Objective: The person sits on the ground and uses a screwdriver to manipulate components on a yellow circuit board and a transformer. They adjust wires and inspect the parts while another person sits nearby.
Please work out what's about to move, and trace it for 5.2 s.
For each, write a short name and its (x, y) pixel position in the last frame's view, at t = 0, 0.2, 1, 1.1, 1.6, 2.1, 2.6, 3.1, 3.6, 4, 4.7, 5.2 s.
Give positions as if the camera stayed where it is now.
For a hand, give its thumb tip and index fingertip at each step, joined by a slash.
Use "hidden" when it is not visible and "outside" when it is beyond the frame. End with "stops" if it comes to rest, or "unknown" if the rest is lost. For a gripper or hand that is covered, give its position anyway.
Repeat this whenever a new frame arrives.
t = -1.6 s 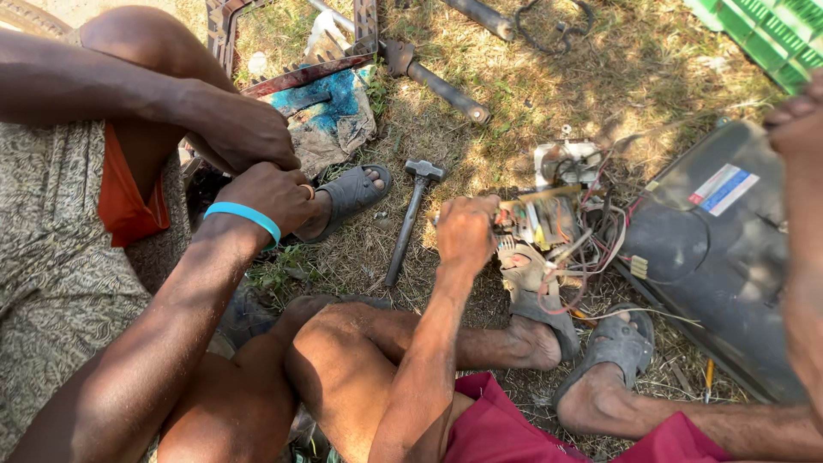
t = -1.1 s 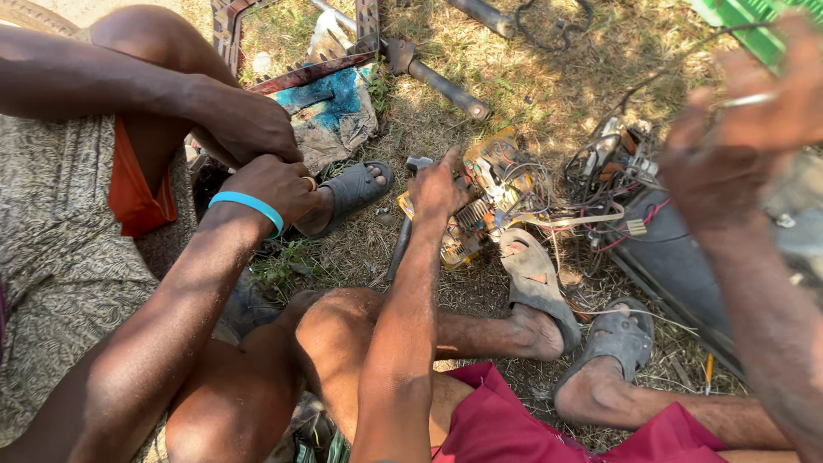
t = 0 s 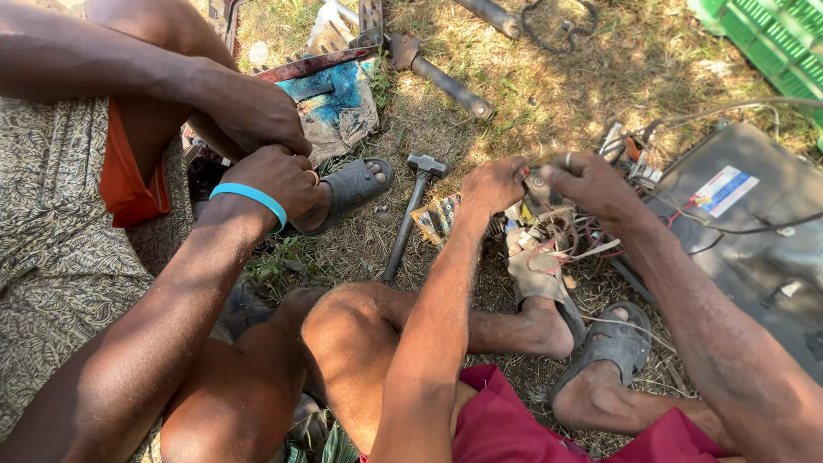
yellow circuit board: (495, 216) (497, 214) (496, 225) (493, 228) (490, 215) (479, 216) (457, 210) (464, 208) (465, 205) (461, 210) (466, 211) (473, 213)
tangled bundle of wires: (598, 206) (614, 198) (616, 198) (617, 200) (607, 221) (581, 223) (589, 212) (595, 205) (603, 204) (612, 212) (612, 226) (619, 225)
left hand: (521, 175)/(526, 164) (520, 188)/(528, 169) (553, 206)/(542, 195) (548, 200)/(538, 190) (499, 184)/(498, 144) (522, 169)/(501, 148) (449, 169)/(449, 139) (292, 185)/(304, 181) (486, 142)/(475, 145) (524, 132)/(515, 139) (547, 142)/(532, 157) (569, 144)/(550, 163)
right hand: (539, 181)/(544, 190) (548, 159)/(540, 166) (600, 173)/(582, 199) (606, 176)/(585, 209) (673, 215)/(674, 217) (511, 229)/(505, 224) (557, 195)/(548, 186) (577, 193)/(564, 185) (587, 168)/(564, 183) (586, 184)/(568, 177) (581, 207)/(574, 225) (603, 203)/(598, 227)

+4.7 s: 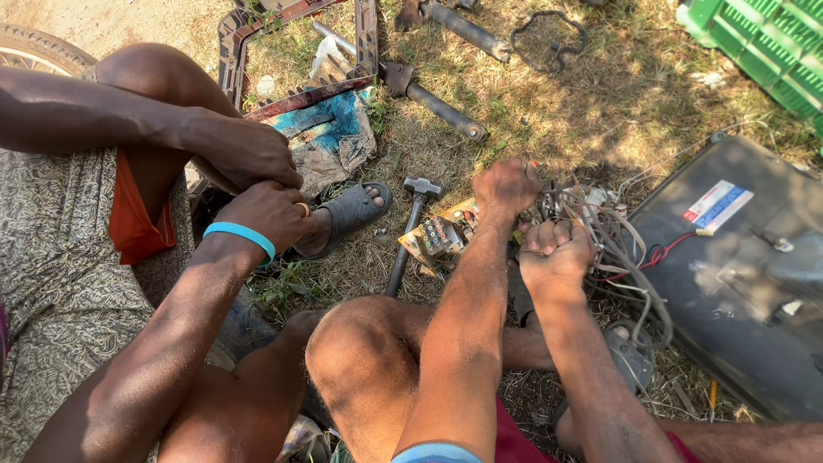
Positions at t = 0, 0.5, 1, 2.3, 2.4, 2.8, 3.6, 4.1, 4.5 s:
tangled bundle of wires: (607, 242) (614, 240) (572, 234) (556, 243) (556, 243) (597, 239) stops
left hand: (535, 162)/(522, 176) (555, 164)/(540, 182) (482, 158)/(470, 167) (511, 180)/(477, 142) (515, 184)/(479, 142) (505, 182)/(482, 138) (493, 166)/(492, 143) (478, 187)/(481, 151) (504, 207)/(510, 187)
right hand: (573, 224)/(565, 242) (595, 220)/(588, 244) (649, 265)/(620, 284) (474, 297)/(474, 271) (487, 272)/(487, 245) (534, 213)/(555, 179) (554, 166)/(543, 173) (571, 181)/(551, 183) (549, 193)/(549, 181)

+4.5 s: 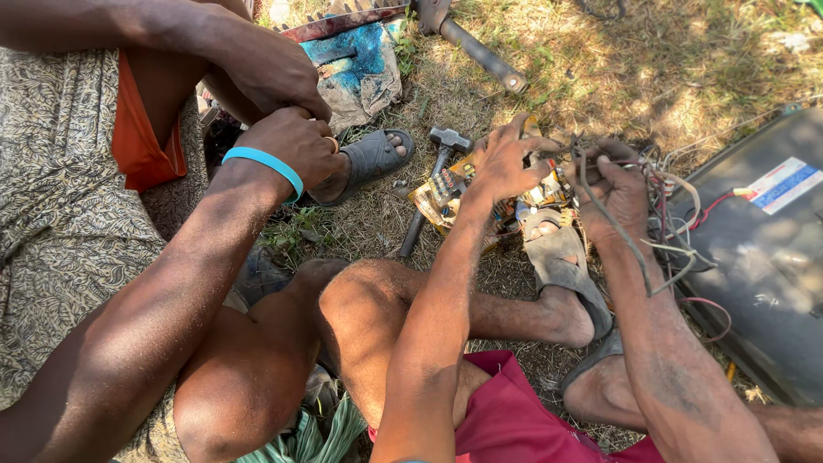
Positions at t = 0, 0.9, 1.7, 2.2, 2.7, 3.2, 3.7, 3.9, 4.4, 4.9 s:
yellow circuit board: (491, 193) (481, 183) (470, 186) (502, 189) (508, 188) (508, 191) (510, 195) (520, 194) stops
tangled bundle of wires: (649, 206) (640, 207) (643, 196) (650, 202) (660, 208) (669, 208) (668, 220) (677, 223) (679, 219) (698, 216)
left hand: (546, 168)/(554, 145) (540, 100)/(523, 100) (532, 99)/(529, 109) (563, 114)/(554, 135) (569, 125)/(573, 126) (574, 127)/(568, 127) (577, 140)/(572, 138) (586, 142)/(585, 143) (593, 148)/(588, 153) (605, 148)/(598, 148)
right hand: (602, 155)/(603, 142) (607, 145)/(595, 126) (618, 136)/(591, 152) (618, 175)/(593, 202) (658, 174)/(618, 177) (669, 175)/(629, 187) (643, 197)/(620, 225) (650, 204)/(627, 231) (653, 215)/(634, 236) (705, 190)/(692, 205)

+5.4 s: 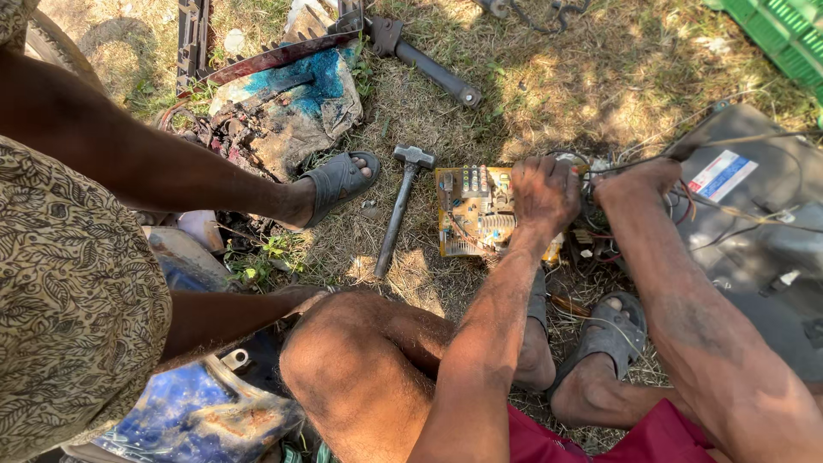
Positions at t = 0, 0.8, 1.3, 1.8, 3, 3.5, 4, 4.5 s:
yellow circuit board: (499, 211) (496, 206) (499, 198) (502, 192) (510, 200) (489, 228) (496, 216) (493, 217)
tangled bundle of wires: (637, 206) (634, 221) (644, 216) (645, 205) (644, 222) (616, 225) stops
left hand: (578, 163)/(568, 165) (565, 167)/(561, 159) (521, 177)/(523, 158) (532, 189)/(525, 153) (513, 173)/(522, 155) (479, 212)/(486, 196) (488, 203)/(496, 190) (488, 195)/(500, 175)
right hand: (679, 153)/(646, 156) (590, 222)/(571, 253) (657, 212)/(623, 218) (655, 197)/(629, 204) (596, 242)/(587, 246) (506, 209)/(511, 209) (515, 193)/(508, 188) (524, 190)/(513, 174)

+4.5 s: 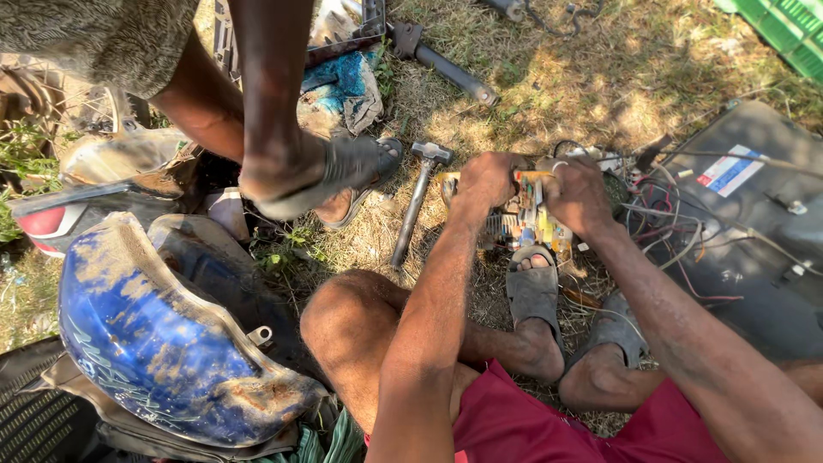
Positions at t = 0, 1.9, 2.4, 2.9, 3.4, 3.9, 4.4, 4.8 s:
yellow circuit board: (514, 212) (513, 199) (513, 199) (513, 199) (511, 202) (504, 194) (516, 194) (517, 186)

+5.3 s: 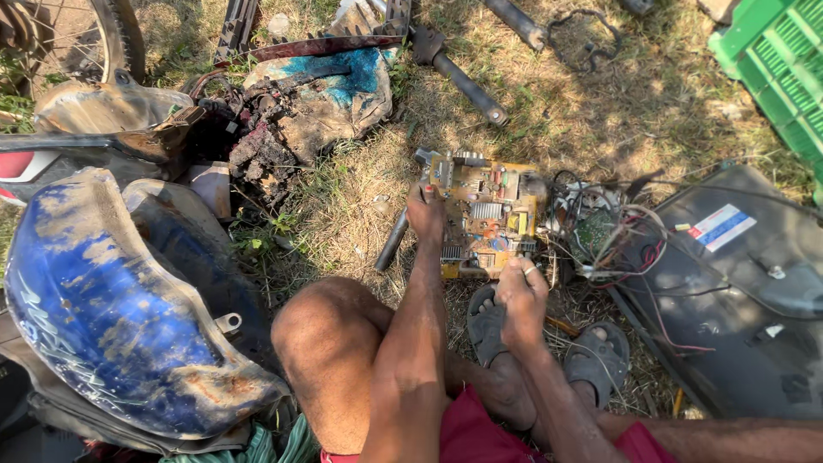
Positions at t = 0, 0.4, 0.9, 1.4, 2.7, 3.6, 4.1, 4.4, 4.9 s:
yellow circuit board: (486, 216) (479, 231) (480, 230) (480, 229) (497, 177) (484, 163) (472, 167) (456, 175) (458, 173)
tangled bundle of wires: (611, 234) (600, 237) (591, 238) (591, 238) (591, 238) (591, 238) (586, 231) (598, 237) (597, 236)
left hand: (428, 161)/(439, 170) (471, 226)/(466, 213) (470, 259)/(471, 250) (498, 276)/(514, 271) (466, 195)/(459, 197) (454, 134)/(432, 147) (429, 158)/(399, 133) (481, 218)/(473, 210) (491, 185)/(494, 182)
right hand: (511, 253)/(505, 268) (549, 261)/(544, 258) (490, 324)/(483, 302) (523, 223)/(518, 242) (526, 206)/(510, 223) (500, 212)/(493, 245) (623, 227)/(601, 228) (679, 244)/(665, 240) (616, 261)/(620, 245)

